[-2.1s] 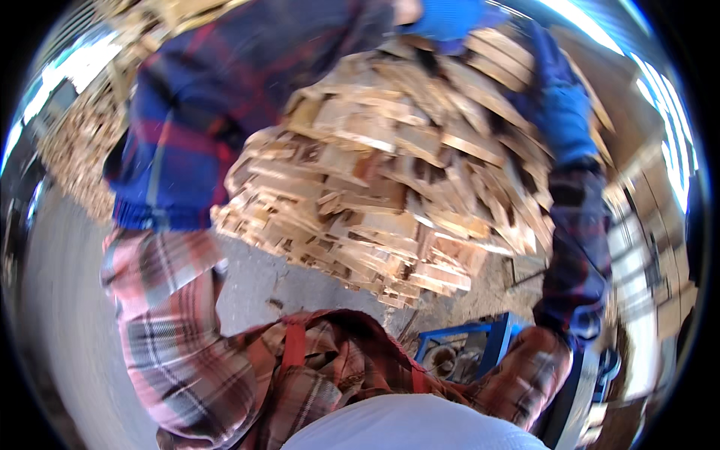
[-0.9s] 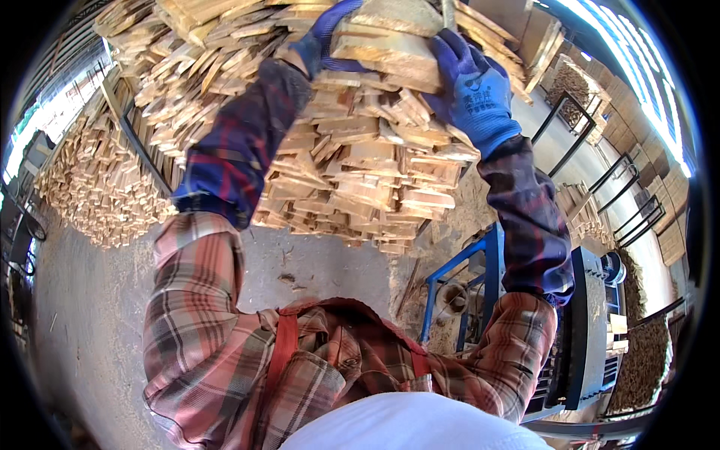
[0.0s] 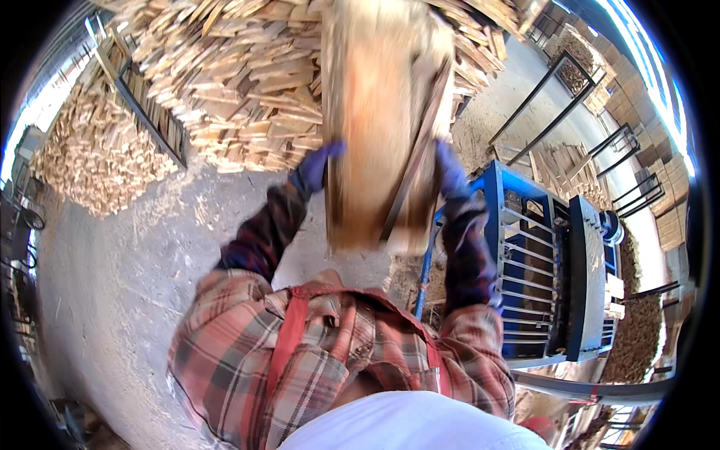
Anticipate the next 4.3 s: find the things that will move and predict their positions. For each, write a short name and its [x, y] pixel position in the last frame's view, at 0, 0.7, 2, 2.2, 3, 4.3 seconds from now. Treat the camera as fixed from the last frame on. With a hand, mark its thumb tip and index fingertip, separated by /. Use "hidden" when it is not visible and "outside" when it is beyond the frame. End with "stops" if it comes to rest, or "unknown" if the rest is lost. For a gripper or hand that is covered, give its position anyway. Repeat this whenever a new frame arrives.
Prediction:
wide rough brown wood slab: [371, 112] [545, 212] [566, 319] [552, 313] [544, 295] hidden
thin dark wood strip: [416, 152] [541, 249] [549, 342] [540, 349] [488, 387] [488, 387]
wide yellowish wood plank: [377, 234] [503, 264] [594, 258] [594, 258] [594, 258] [606, 252]
left hand: [333, 150]/[345, 150] [530, 205]/[528, 205] [548, 301]/[542, 308] [532, 290]/[531, 293] [517, 276]/[528, 270] [587, 263]/[582, 272]
right hand: [433, 146]/[430, 140] [551, 246]/[547, 241] [543, 334]/[542, 336] [531, 359]/[528, 361] [501, 295]/[522, 301] [599, 303]/[603, 304]

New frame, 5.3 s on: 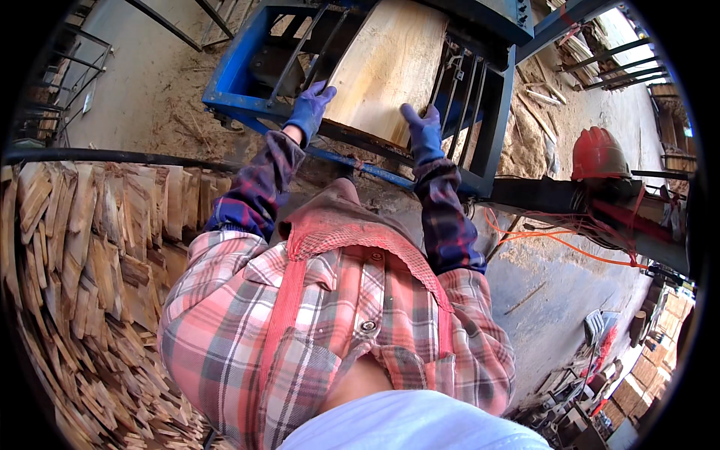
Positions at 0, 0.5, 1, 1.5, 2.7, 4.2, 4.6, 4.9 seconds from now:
wide yellowish wood plank: [388, 70] [393, 60] [406, 46] hidden hidden hidden hidden hidden
wide pale wood plank: outside outside outside [451, 37] [401, 85] hidden hidden hidden
tapered bark-edged wood slab: outside outside outside outside outside [423, 18] [396, 96] [338, 84]
left hand: [339, 92]/[337, 89] [349, 90]/[335, 79] [392, 16]/outside [391, 68]/[405, 72] [362, 99]/[349, 89] [404, 62]/[410, 38] [359, 121]/[355, 117] [308, 107]/[308, 103]
right hand: [403, 111]/[423, 105] [385, 145]/[410, 110] [411, 97]/[430, 84] [462, 87]/[449, 85] [415, 136]/[421, 127] [447, 54]/[429, 55] [396, 140]/[390, 136] [343, 133]/[361, 110]

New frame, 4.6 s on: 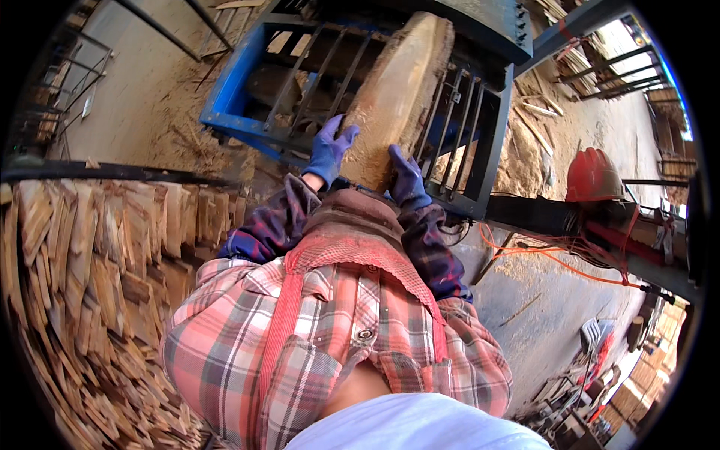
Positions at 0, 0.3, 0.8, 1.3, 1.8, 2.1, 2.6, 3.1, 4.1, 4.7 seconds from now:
tapered bark-edged wood slab: [394, 99] [334, 87] [354, 68] [349, 33] hidden hidden hidden hidden hidden hidden
left hand: [357, 123]/[353, 118] [305, 110]/[305, 106] [331, 96]/[318, 84] [292, 135]/[291, 136] [228, 270]/[225, 268] [188, 333]/[179, 329] unknown
right hand: [395, 142]/[389, 137] [341, 138]/[359, 112] [342, 145]/[357, 110] [300, 171]/[294, 147] [263, 288]/[236, 278] [192, 299]/[173, 285] unknown

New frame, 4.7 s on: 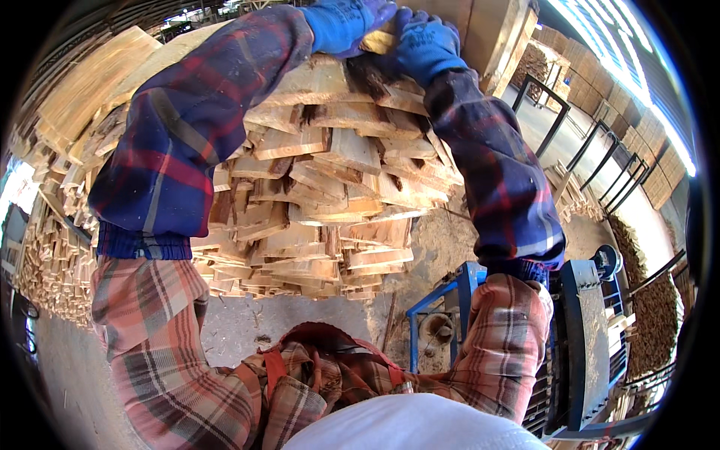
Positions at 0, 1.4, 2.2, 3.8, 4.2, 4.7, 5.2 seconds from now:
stack of wood planks: [377, 47] [365, 88] [365, 88] [282, 134] [286, 136] [330, 244] [370, 327]
broad pale plank with rough edge: hidden hidden [416, 34] [405, 100] [409, 162] [404, 309] [399, 386]
left hand: [384, 41]/[391, 18] [377, 77]/[393, 40] [361, 106]/[368, 48] [231, 82]/[252, 64] [262, 109]/[279, 91] [280, 245]/[300, 235] [337, 337]/[346, 342]
right hand: [383, 56]/[407, 17] outside [443, 57]/[465, 16] unknown

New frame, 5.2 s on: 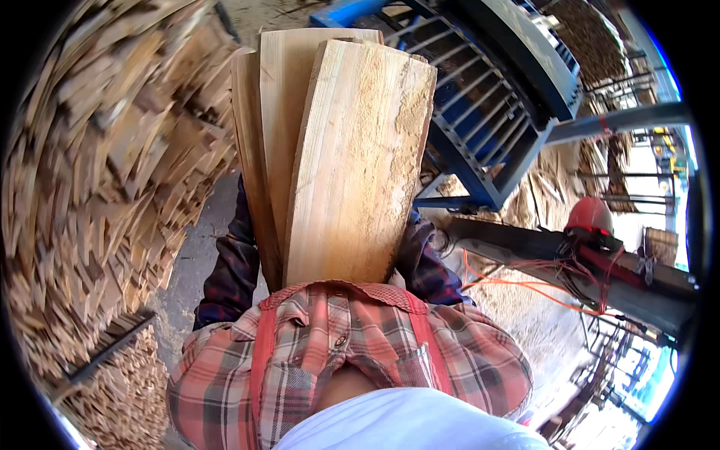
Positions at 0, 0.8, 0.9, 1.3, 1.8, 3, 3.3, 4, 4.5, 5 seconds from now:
stack of wood planks: [276, 135] outside outside outside [484, 1] stops
broad pale plank with rough edge: [358, 163] [474, 11] [483, 2] [503, 21] [508, 49] [479, 185] [485, 197] [476, 183] [478, 183] [470, 176]
left hand: [256, 174]/[271, 170] outside outside outside [486, 39]/[480, 30] [340, 81]/[339, 68] [336, 69]/[336, 56] [344, 89]/[342, 86] [347, 93]/[345, 90] [309, 100]/[306, 99]

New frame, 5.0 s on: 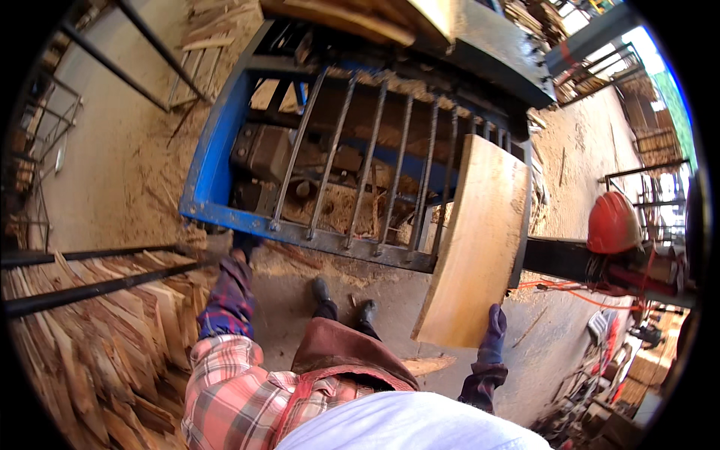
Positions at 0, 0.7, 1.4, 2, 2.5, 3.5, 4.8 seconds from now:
broad pale plank with rough edge: [478, 242] [461, 234] [463, 236] [484, 239] stops
narrow wood board: hidden [421, 102] [421, 102] [342, 142] [343, 135] [342, 145] [373, 126]
left hand: [264, 236]/[260, 235] [349, 312]/[356, 320] [300, 291]/[307, 290] [244, 224]/[251, 227] [256, 205]/[262, 210] [298, 173]/[292, 178] [335, 212]/[342, 214]
right hand: [496, 306]/[488, 306] [486, 292]/[473, 287] [486, 293]/[477, 286] [302, 221]/[338, 174] [320, 223]/[340, 183] [321, 224]/[341, 185] [329, 199]/[329, 197]

